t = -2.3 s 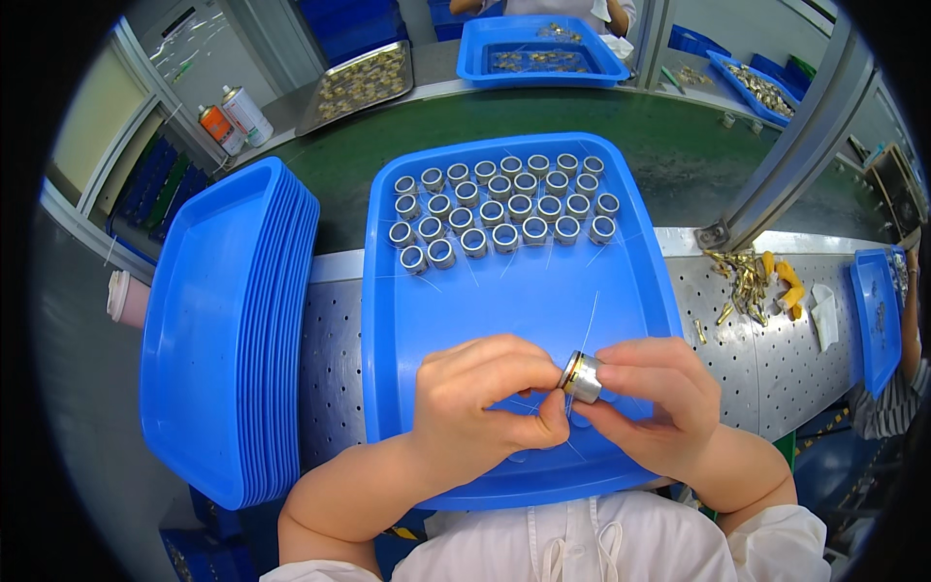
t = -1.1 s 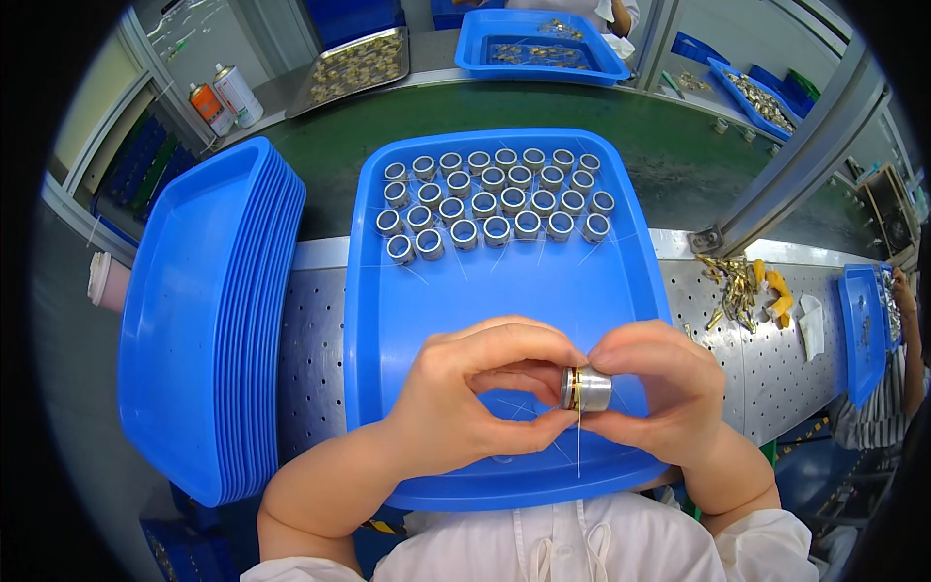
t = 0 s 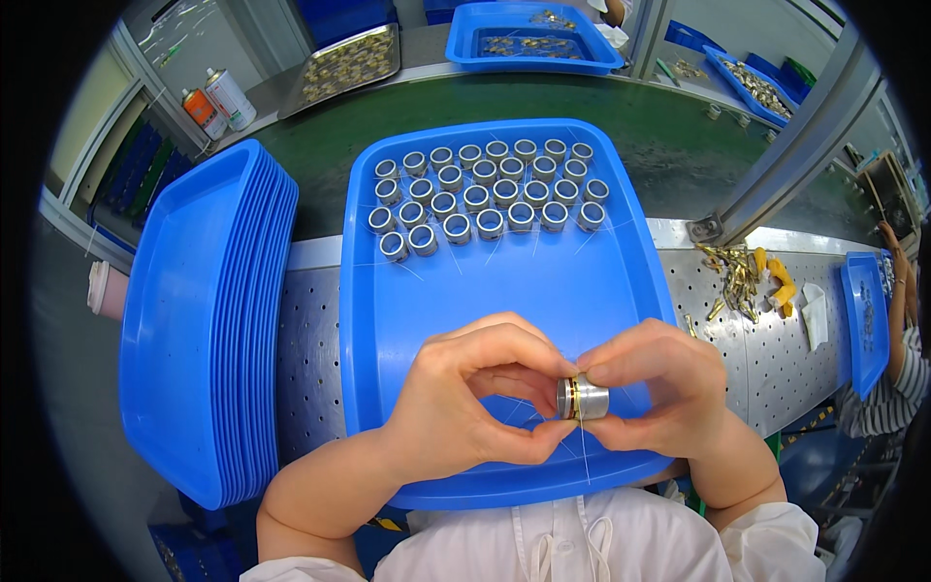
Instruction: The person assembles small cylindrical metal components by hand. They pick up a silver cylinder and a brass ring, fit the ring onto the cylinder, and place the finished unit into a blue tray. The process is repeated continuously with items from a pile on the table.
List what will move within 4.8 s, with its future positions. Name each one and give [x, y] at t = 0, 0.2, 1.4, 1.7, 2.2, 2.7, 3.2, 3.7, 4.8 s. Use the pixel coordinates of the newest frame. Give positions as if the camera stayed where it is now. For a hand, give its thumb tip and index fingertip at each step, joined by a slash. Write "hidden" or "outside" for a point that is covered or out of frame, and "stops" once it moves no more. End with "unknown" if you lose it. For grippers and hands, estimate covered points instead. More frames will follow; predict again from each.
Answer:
silver cylinder with brass ring: [583, 399] [584, 384] [582, 369] [580, 371] [575, 383] [582, 362] [582, 373] [576, 366] [575, 375]
left hand: [558, 437]/[569, 370] [560, 425]/[569, 355] [538, 389]/[552, 363] [541, 395]/[555, 369] [541, 397]/[549, 376] [542, 387]/[554, 362] [543, 395]/[551, 375] [543, 388]/[552, 369] [542, 391]/[545, 374]
right hand: [584, 419]/[594, 377] [582, 410]/[590, 357] [580, 389]/[591, 345] [592, 386]/[587, 357] [579, 402]/[592, 369] [592, 385]/[585, 367] [583, 397]/[595, 360] [590, 397]/[583, 379] [578, 398]/[592, 363]

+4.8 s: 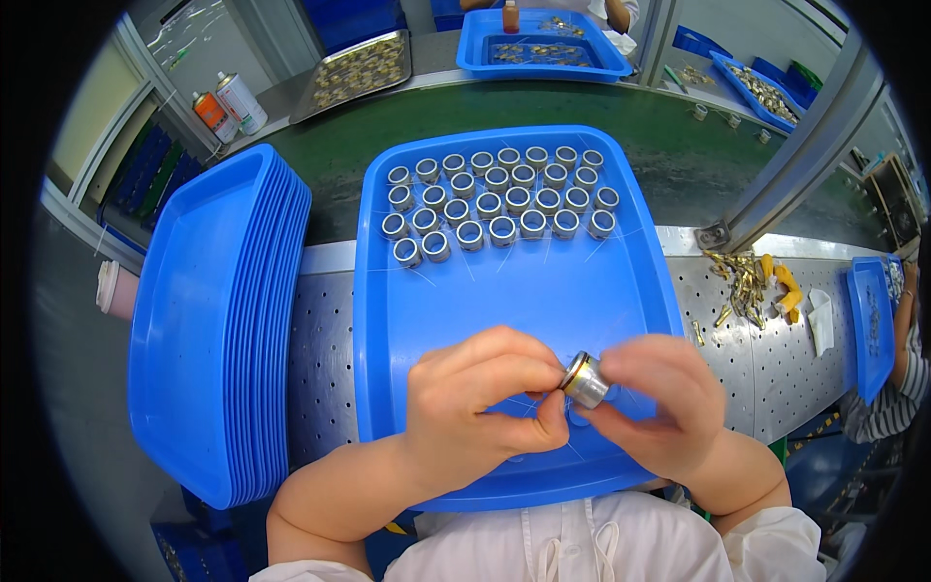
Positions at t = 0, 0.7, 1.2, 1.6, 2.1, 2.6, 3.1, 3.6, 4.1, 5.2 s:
silver cylinder with brass ring: [585, 380] [586, 379] [590, 372] [596, 364] [588, 371] [594, 364] [586, 374] stops
right hand: [587, 402]/[601, 368] [591, 400]/[596, 377] [594, 395]/[600, 369] [603, 396]/[601, 373] [599, 391]/[605, 358] [597, 392]/[603, 359] [596, 394]/[596, 363] [600, 386]/[599, 357] [591, 401]/[604, 373] [600, 406]/[597, 384]

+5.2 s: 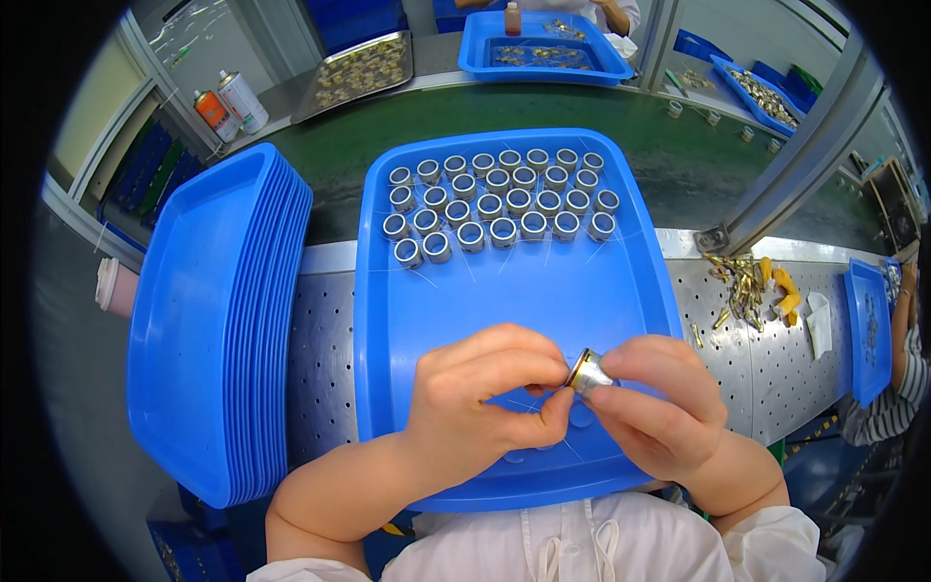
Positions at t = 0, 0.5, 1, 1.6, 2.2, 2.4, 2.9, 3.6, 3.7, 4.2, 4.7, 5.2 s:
right hand: [600, 406]/[597, 385] [590, 402]/[594, 376] [601, 405]/[595, 387] [597, 391]/[601, 366] [601, 388]/[610, 361] [599, 393]/[608, 369] [598, 389]/[608, 363] [586, 403]/[606, 359] [586, 402]/[605, 368] [592, 401]/[597, 380] [591, 397]/[601, 369] [596, 399]/[597, 378]

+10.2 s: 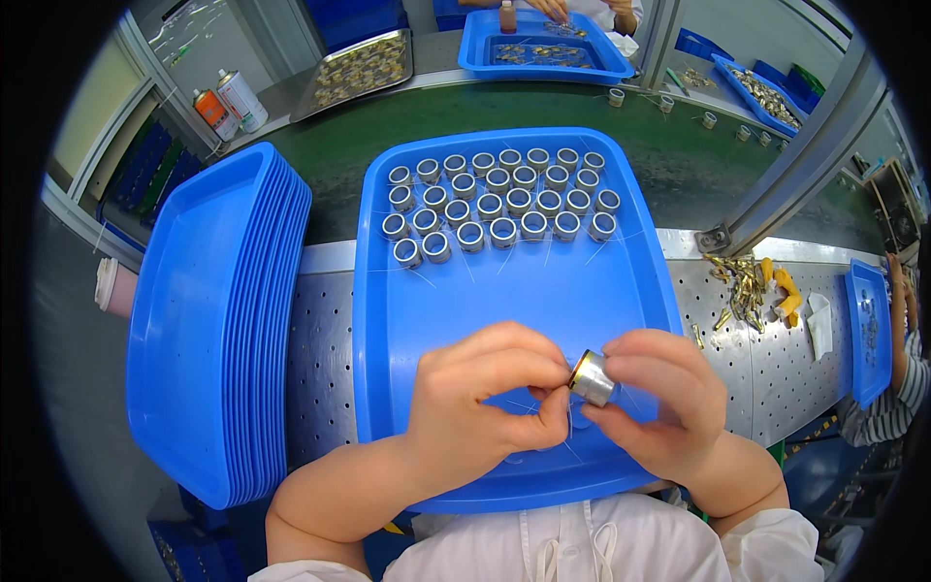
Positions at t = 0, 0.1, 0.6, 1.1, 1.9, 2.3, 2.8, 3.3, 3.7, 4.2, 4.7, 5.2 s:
silver cylinder with brass ring: [592, 378] [594, 375] [594, 371] [587, 375] [582, 366] [617, 356] [608, 372] [599, 389] [598, 390] [596, 383] [593, 385] [601, 370]
left hand: [550, 397]/[561, 378] [549, 396]/[566, 377] [553, 392]/[565, 376] [559, 391]/[561, 376] [550, 386]/[552, 372] [566, 379]/[566, 333] [581, 414]/[584, 353] [583, 417]/[592, 365] [584, 418]/[588, 368] [576, 417]/[586, 355] [567, 418]/[585, 356] [563, 388]/[573, 370]
right hand: [592, 402]/[601, 367] [592, 397]/[603, 359] [600, 401]/[592, 383] [584, 396]/[596, 366] [592, 388]/[593, 367] [612, 377]/[624, 359] [606, 388]/[628, 376] [594, 403]/[615, 374] [597, 406]/[619, 377] [597, 405]/[613, 373] [594, 404]/[611, 374] [600, 391]/[609, 371]

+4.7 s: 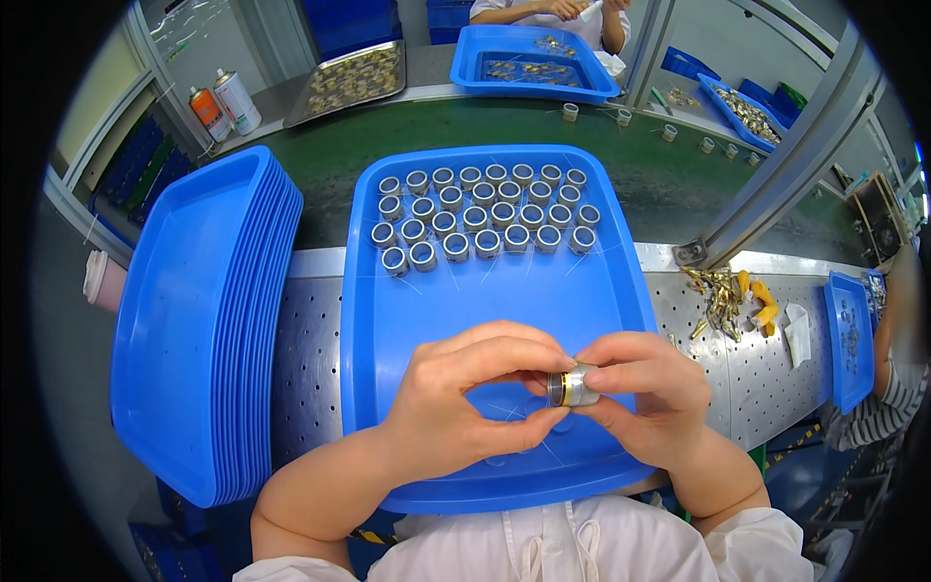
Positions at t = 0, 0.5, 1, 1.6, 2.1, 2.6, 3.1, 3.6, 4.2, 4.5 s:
silver cylinder with brass ring: [573, 387] [580, 372] [578, 370] [571, 378] [584, 365] [573, 365] [573, 378] [580, 366] stops
left hand: [548, 419]/[565, 358] [544, 390]/[554, 372] [529, 394]/[539, 379] [532, 391]/[539, 379] [537, 383]/[551, 365] [534, 381]/[540, 365] [544, 394]/[545, 380] [544, 384]/[548, 363] [542, 390]/[545, 371] [548, 390]/[547, 378]
right hand: [574, 406]/[590, 375] [580, 394]/[588, 373] [583, 392]/[588, 372] [586, 409]/[574, 388] [582, 393]/[591, 369] [588, 402]/[579, 372] [581, 394]/[583, 376] [588, 400]/[583, 383] [576, 396]/[579, 368] [579, 395]/[580, 363]

